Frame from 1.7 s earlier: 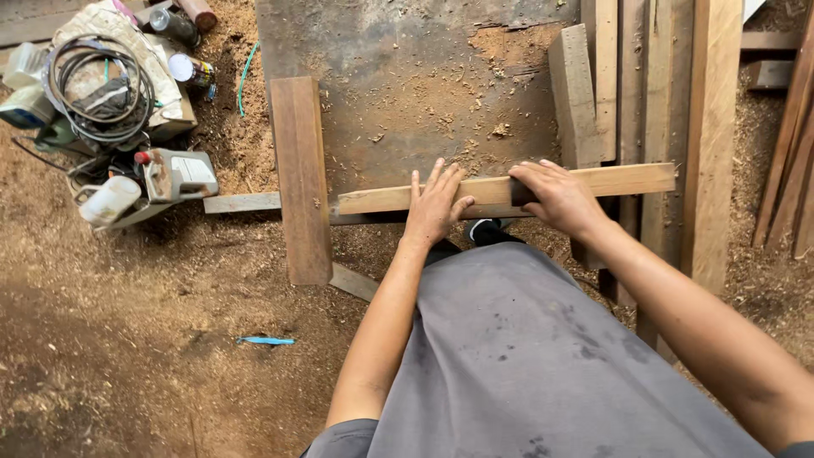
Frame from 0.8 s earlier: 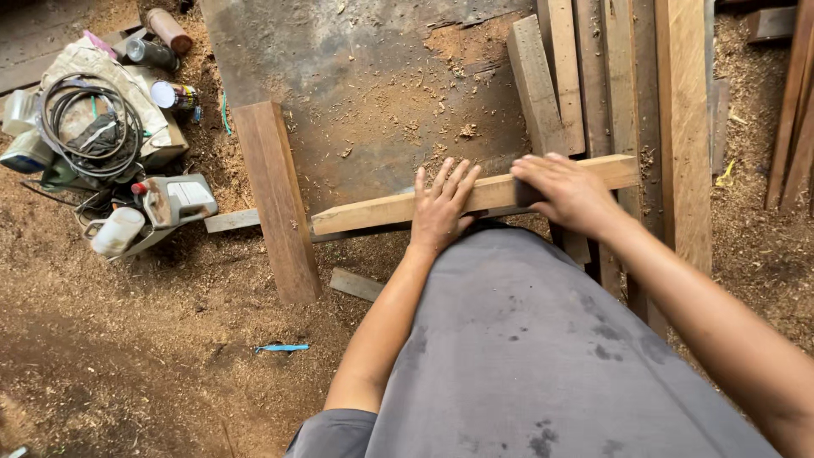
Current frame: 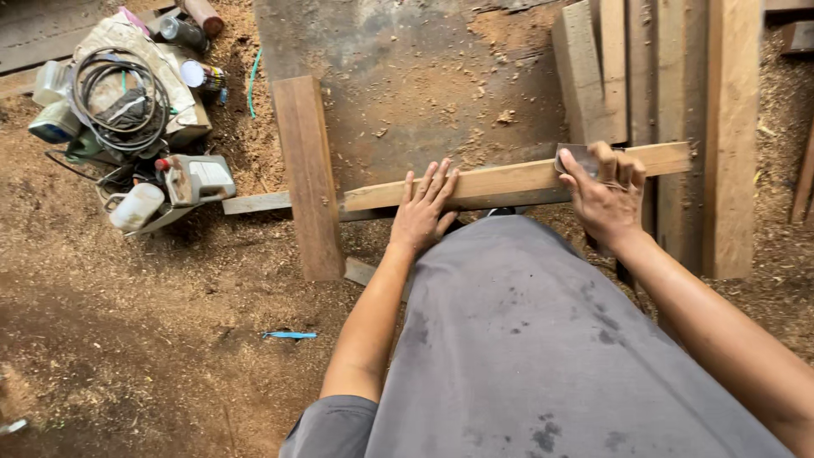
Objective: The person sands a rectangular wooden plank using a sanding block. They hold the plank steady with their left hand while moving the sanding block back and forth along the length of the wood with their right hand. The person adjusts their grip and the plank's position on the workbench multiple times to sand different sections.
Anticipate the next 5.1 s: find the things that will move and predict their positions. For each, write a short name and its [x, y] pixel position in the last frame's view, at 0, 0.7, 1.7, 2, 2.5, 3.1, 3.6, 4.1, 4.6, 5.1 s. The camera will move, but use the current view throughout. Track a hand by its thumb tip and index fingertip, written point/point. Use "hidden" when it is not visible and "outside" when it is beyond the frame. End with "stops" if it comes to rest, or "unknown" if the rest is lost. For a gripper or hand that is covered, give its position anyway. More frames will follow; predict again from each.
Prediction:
light wooden plank with tapered end: [518, 178] [538, 178] [533, 178] [537, 183] [526, 184] [533, 180] [535, 180] [532, 179] [528, 177] [536, 179]
small dark sanding block: [579, 162] [496, 172] [458, 173] [528, 168] [537, 176] [572, 173] [534, 177] [521, 179] [559, 165] [574, 168]
left hand: [455, 215]/[456, 169] [430, 202]/[432, 181] [430, 201]/[430, 182] [430, 206]/[432, 181] [491, 215]/[497, 160] [490, 204]/[498, 167] [490, 203]/[497, 167] [492, 201]/[494, 169] [491, 202]/[484, 177] [494, 200]/[487, 176]
right hand: [561, 179]/[560, 153] [483, 174]/[489, 188] [459, 178]/[462, 184] [516, 171]/[516, 178] [545, 184]/[550, 171] [574, 175]/[569, 171] [548, 174]/[535, 170] [530, 176]/[521, 171] [564, 167]/[549, 159] [583, 167]/[572, 159]

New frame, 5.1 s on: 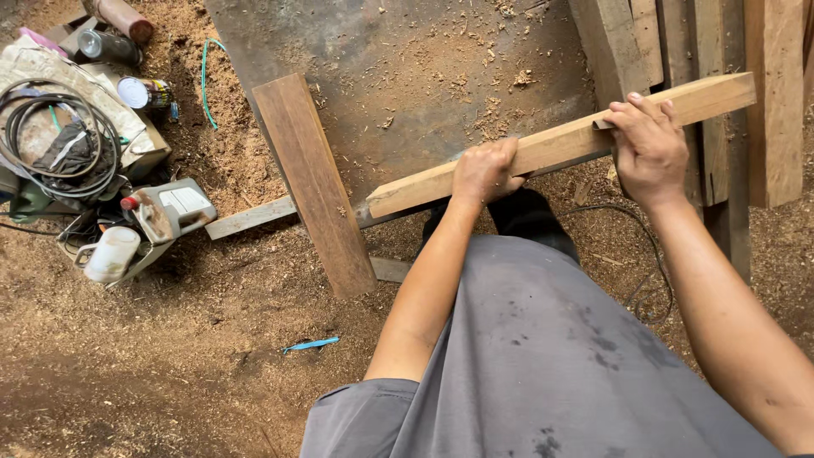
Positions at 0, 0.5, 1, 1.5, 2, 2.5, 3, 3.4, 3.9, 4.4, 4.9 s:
light wooden plank with tapered end: [562, 144] [542, 146] [546, 145] [543, 144] [545, 139] [539, 142] [545, 136] stops
small dark sanding block: [610, 125] [633, 125] [662, 104] [637, 106] [591, 124] [598, 112] [594, 103] [578, 104] [623, 87] [636, 78] [682, 71]
left hand: [518, 176]/[507, 151] [543, 178]/[541, 124] [537, 161]/[538, 134] [534, 163]/[533, 135] [546, 159]/[530, 137] [541, 157]/[526, 133] [529, 157]/[519, 122] [524, 158]/[509, 134] stops
right hand: [621, 123]/[607, 116] [623, 124]/[621, 111] [636, 101]/[642, 96] [612, 116]/[614, 105] [578, 131]/[579, 110] [575, 129]/[575, 105] [580, 107]/[576, 87] [559, 113]/[558, 87] [593, 87]/[597, 67] [610, 81]/[612, 70] [645, 71]/[657, 61]

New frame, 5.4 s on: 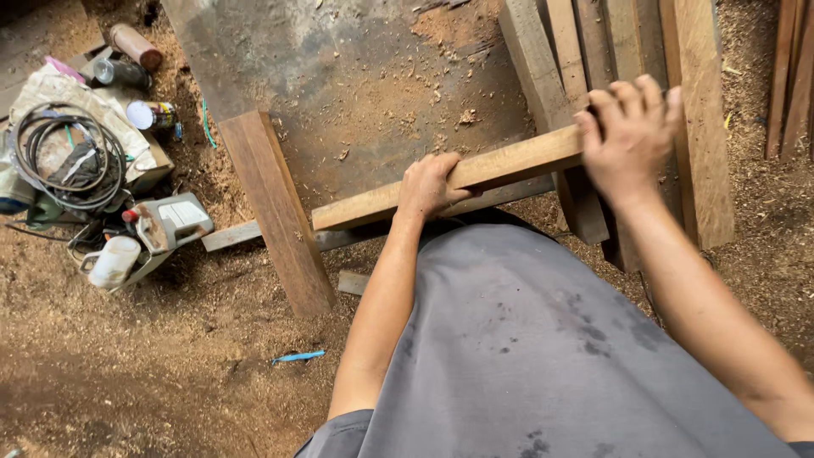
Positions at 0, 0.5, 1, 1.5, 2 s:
small dark sanding block: [607, 117] [575, 134] [544, 164] [488, 169] [473, 183]
right hand: [574, 112]/[587, 102] [540, 148]/[548, 123] [510, 172]/[523, 148] [472, 183]/[476, 155] [464, 190]/[469, 157]

